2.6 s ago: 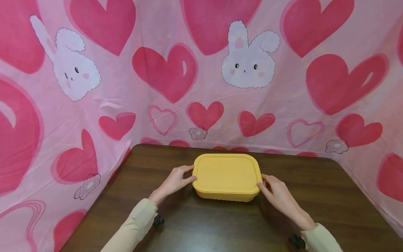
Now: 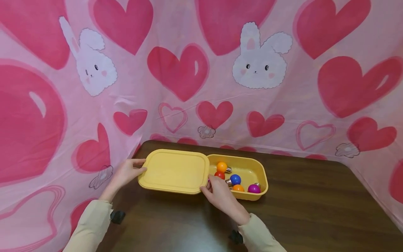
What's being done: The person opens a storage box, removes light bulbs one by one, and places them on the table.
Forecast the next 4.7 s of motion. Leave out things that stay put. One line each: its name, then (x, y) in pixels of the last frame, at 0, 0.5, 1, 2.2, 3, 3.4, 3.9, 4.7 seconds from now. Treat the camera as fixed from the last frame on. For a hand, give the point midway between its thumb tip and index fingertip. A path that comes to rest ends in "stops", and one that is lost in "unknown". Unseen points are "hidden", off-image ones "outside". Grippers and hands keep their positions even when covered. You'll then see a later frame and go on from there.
yellow plastic lid: (174, 171) (166, 172) (161, 174) (162, 181) stops
left hand: (145, 167) (135, 168) (131, 170) (134, 176) (133, 180) (133, 181) (136, 180) (164, 169)
right hand: (202, 189) (191, 191) (183, 189) (185, 204) (185, 204) (185, 204) (184, 203) (189, 199)

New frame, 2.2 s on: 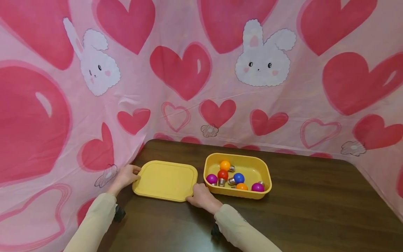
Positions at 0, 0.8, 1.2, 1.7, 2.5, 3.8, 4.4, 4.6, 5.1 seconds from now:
left hand: (138, 175) (137, 179) (137, 180) (140, 179) (167, 167) (201, 174) (207, 176) stops
right hand: (189, 202) (188, 203) (188, 203) (187, 202) (192, 197) (232, 182) (241, 179) stops

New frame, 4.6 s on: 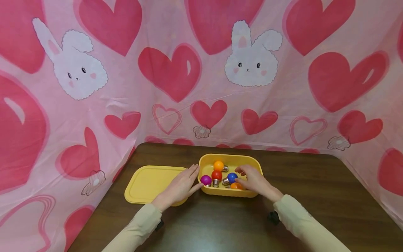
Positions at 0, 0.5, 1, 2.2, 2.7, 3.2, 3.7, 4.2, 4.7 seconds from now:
blue light bulb: (232, 178) (232, 178) (232, 178) (231, 177) (235, 174) (244, 168) (254, 165) (265, 165) (274, 167)
right hand: (236, 178) (235, 177) (231, 178) (230, 179) (234, 176) (243, 170) (254, 167) (267, 166) (275, 169)

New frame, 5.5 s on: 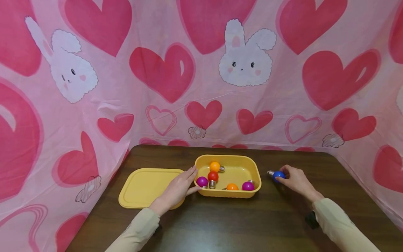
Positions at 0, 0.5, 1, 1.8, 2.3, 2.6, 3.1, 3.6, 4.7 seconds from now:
right hand: (281, 177) (280, 179) (281, 179) (281, 176) (276, 172) (270, 170) (250, 177) (237, 185) (232, 190)

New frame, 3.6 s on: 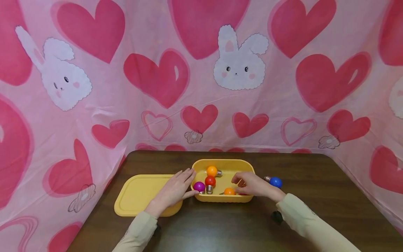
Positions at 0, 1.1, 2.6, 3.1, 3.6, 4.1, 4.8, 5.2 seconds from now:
orange light bulb: (229, 192) (229, 191) (261, 170) (280, 172) (286, 176) (286, 181) stops
right hand: (234, 189) (229, 195) (262, 171) (282, 173) (288, 177) (289, 181) stops

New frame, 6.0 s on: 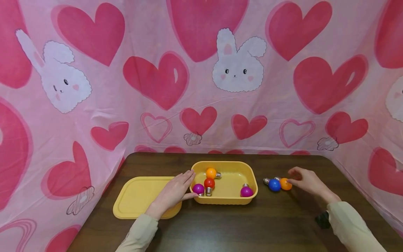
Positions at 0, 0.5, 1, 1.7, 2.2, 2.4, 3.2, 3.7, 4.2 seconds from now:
right hand: (290, 180) (283, 176) (273, 176) (255, 179) (245, 185) (243, 188) (240, 194) stops

